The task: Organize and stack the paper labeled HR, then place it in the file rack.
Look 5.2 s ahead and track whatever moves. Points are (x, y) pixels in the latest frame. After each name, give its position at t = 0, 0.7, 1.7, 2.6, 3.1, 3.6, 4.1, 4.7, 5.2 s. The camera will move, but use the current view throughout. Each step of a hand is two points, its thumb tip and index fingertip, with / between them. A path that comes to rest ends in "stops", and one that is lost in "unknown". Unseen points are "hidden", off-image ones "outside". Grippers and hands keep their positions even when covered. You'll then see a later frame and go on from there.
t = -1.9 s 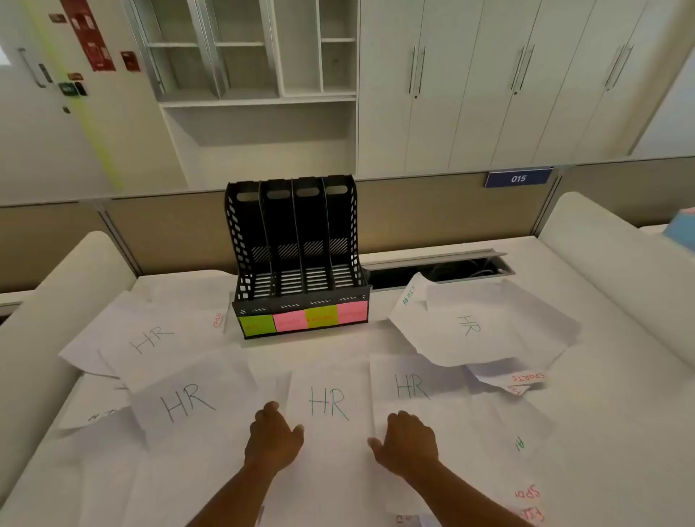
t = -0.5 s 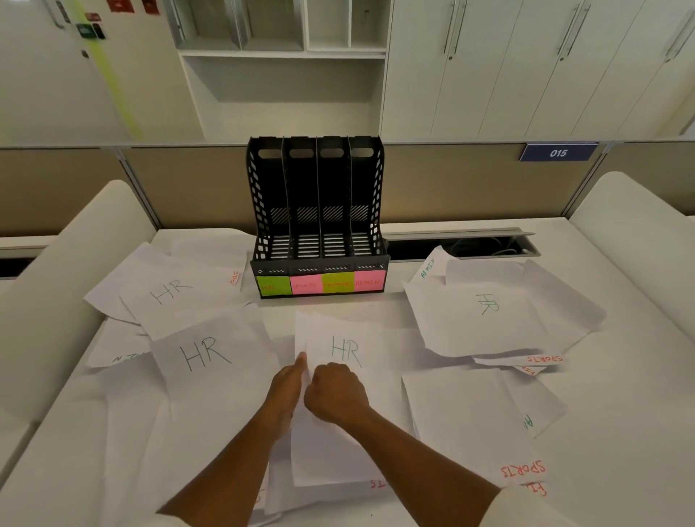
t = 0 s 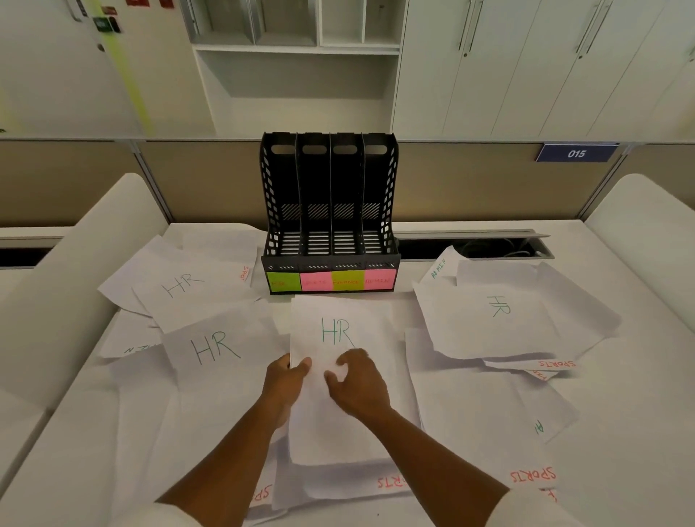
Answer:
white paper labeled HR: (342, 378) (308, 361) (278, 365) (292, 374) (291, 369) (289, 368) (283, 367) (284, 371) hidden
white paper labeled HR: (226, 380) (212, 386) (204, 387) hidden hidden hidden hidden hidden hidden
white paper labeled HR: (198, 291) (198, 291) (198, 291) (198, 291) (198, 297) (197, 299) (195, 292) (241, 322) (284, 353)
left hand: (307, 355)/(306, 350) (248, 350)/(248, 346) (183, 336)/(188, 334) (171, 305)/(162, 305) (199, 323)/(143, 336) (201, 325)/(164, 347) (185, 320)/(183, 318) (211, 367)/(214, 371) (249, 341)/(241, 356)
right hand: (323, 370)/(337, 359) (354, 361)/(354, 356) (320, 354)/(319, 349) (323, 349)/(324, 343) (318, 347)/(319, 342) (316, 349)/(319, 343) (319, 355)/(319, 353) (321, 354)/(320, 348) (338, 354)/(335, 348)

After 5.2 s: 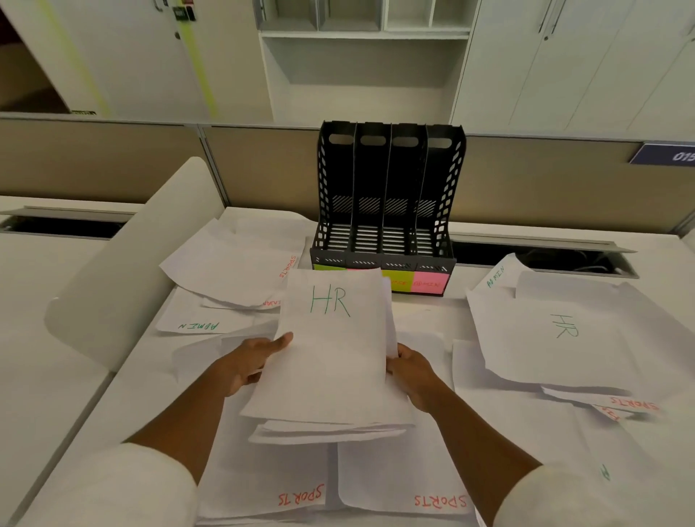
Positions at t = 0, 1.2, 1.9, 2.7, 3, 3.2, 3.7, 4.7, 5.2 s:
white paper labeled HR: (324, 348) (381, 369) (375, 388) (353, 380) (352, 379) (348, 379) (348, 386) (351, 364) (350, 365)
white paper labeled HR: (552, 337) (552, 339) (406, 324) (397, 352) (394, 348) (393, 351) (396, 349) (406, 346) (410, 348)
left hand: (292, 335)/(283, 347) (356, 354)/(350, 351) (350, 347)/(351, 349) (345, 344)/(339, 344) (346, 341)/(339, 342) (341, 346)/(334, 348) (331, 335)/(332, 340) (340, 314)/(345, 319) (339, 320)/(339, 332)
right hand: (380, 358)/(377, 351) (484, 353)/(491, 356) (403, 383)/(399, 370) (435, 337)/(465, 339) (430, 335)/(453, 339) (429, 343)/(439, 341) (425, 350)/(433, 343) (438, 349)/(443, 338) (441, 346)/(448, 340)

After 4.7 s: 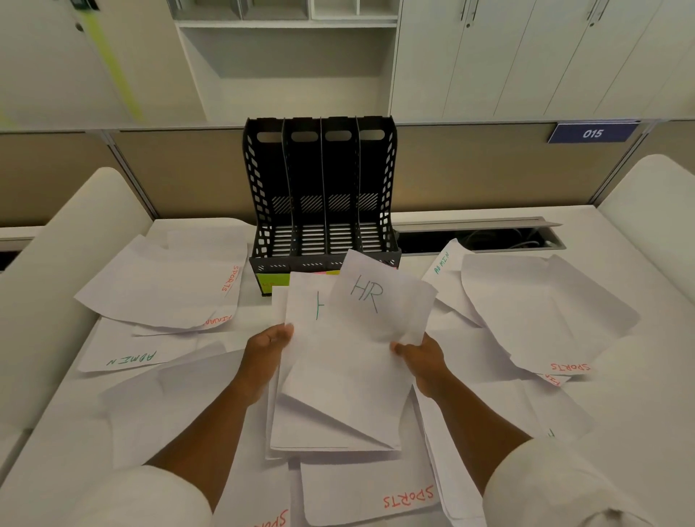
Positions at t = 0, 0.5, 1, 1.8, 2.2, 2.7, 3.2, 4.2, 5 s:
white paper labeled HR: (362, 346) (367, 347) (374, 350) (354, 367) (338, 360) (338, 313) (336, 292) (335, 283) (300, 259)
left hand: (288, 325)/(295, 329) (288, 332)/(289, 343) (291, 332)/(292, 336) (312, 338)/(291, 330) (305, 336)/(294, 322) (322, 310)/(306, 297) (325, 290)/(300, 273) (309, 276)/(297, 265) (282, 261)/(263, 251)
right hand: (392, 346)/(396, 334) (395, 342)/(402, 334) (407, 343)/(411, 334) (381, 348)/(392, 335) (373, 343)/(389, 333) (366, 317)/(375, 303) (367, 305)/(379, 283) (372, 306)/(377, 290) (350, 274)/(346, 281)

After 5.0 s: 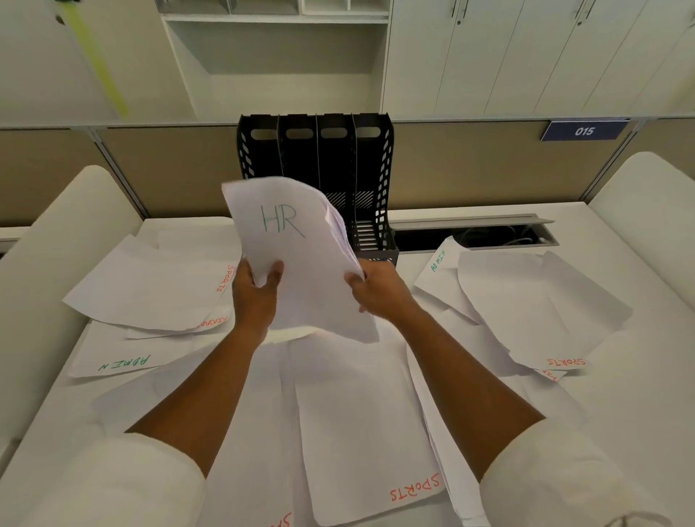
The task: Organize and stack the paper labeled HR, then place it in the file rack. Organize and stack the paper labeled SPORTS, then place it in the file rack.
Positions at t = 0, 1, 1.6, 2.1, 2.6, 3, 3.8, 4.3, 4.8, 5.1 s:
white paper labeled HR: (299, 259) (267, 172) (263, 195) (255, 212) stops
white paper labeled SPORTS: (233, 437) (233, 437) (233, 437) (233, 437) (233, 437) (226, 452) (273, 359) (297, 343) (289, 362) (287, 365)
left hand: (280, 261)/(260, 251) (279, 322)/(266, 307) (280, 324)/(268, 309) (272, 318)/(265, 313) (263, 400)/(277, 389) (272, 449)/(290, 420) (232, 315)/(226, 317) (220, 306)/(213, 307) (208, 327)/(190, 307) (203, 328)/(191, 305)
right hand: (350, 273)/(346, 281) (278, 199)/(279, 189) (276, 225)/(270, 221) (277, 258)/(285, 247) (291, 369)/(290, 365) (311, 395)/(316, 385) (346, 308)/(315, 326) (336, 348)/(336, 339) (327, 348)/(325, 342) (324, 348)/(322, 342)

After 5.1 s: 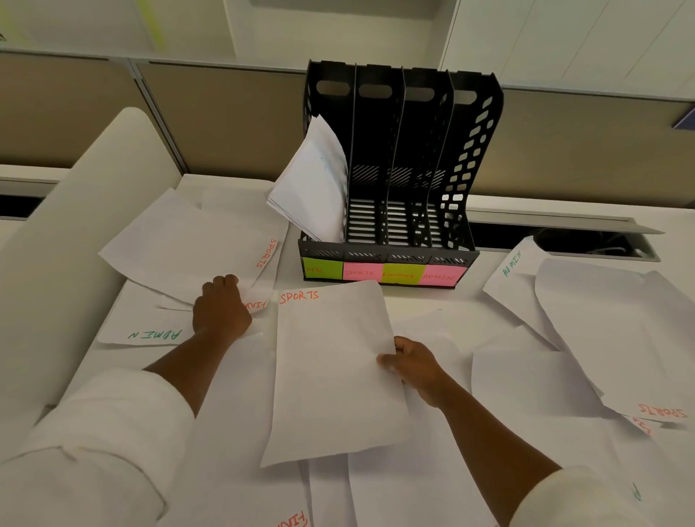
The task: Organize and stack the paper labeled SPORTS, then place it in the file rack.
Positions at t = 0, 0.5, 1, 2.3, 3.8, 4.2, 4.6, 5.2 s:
white paper labeled SPORTS: (335, 367) (333, 366) (332, 363) (335, 382) hidden hidden hidden hidden
white paper labeled SPORTS: (193, 250) (192, 249) (186, 252) (340, 363) (363, 370) (313, 375) (313, 390) (314, 385)
white paper labeled SPORTS: (421, 451) (421, 451) (421, 451) (421, 451) (421, 451) (421, 451) (425, 442) (434, 402)
left hand: (243, 310)/(232, 283) (240, 313)/(221, 286) (228, 309)/(223, 298) (375, 302)/(374, 297) (342, 342)/(326, 341) (282, 354)/(268, 352) (283, 368)/(273, 367) (278, 361)/(269, 356)
right hand: (379, 355)/(376, 347) (377, 354)/(376, 345) (378, 356)/(376, 346) (380, 351)/(379, 349) (417, 350)/(415, 346) (449, 361)/(456, 349) (443, 395)/(469, 374) (472, 356)/(466, 357)

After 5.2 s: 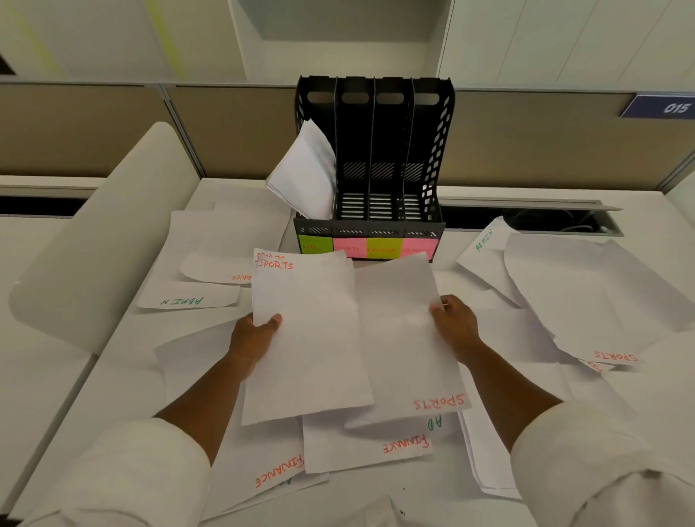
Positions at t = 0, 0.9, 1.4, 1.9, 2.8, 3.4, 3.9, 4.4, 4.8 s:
white paper labeled SPORTS: (307, 337) (323, 370) (326, 371) (292, 383) hidden hidden hidden hidden hidden
white paper labeled SPORTS: (404, 342) (361, 294) (347, 311) (348, 333) (336, 323) (353, 341) (393, 357) (399, 356) (389, 356)
white paper labeled SPORTS: (516, 375) (516, 375) (516, 375) (516, 375) (516, 375) (516, 375) (518, 399) (506, 400) (509, 399)
left hand: (276, 312)/(269, 313) (296, 313)/(294, 311) (306, 324)/(295, 315) (296, 323)/(284, 316) (305, 317)/(298, 319) (320, 330)/(317, 330) (357, 341)/(351, 339) (358, 343)/(353, 340) (348, 341)/(341, 338)
right hand: (437, 306)/(433, 308) (384, 334)/(384, 335) (373, 344)/(380, 342) (416, 312)/(425, 313) (387, 353)/(393, 351) (448, 336)/(462, 339) (553, 387)/(562, 378) (548, 396)/(560, 399) (566, 395)/(566, 398)

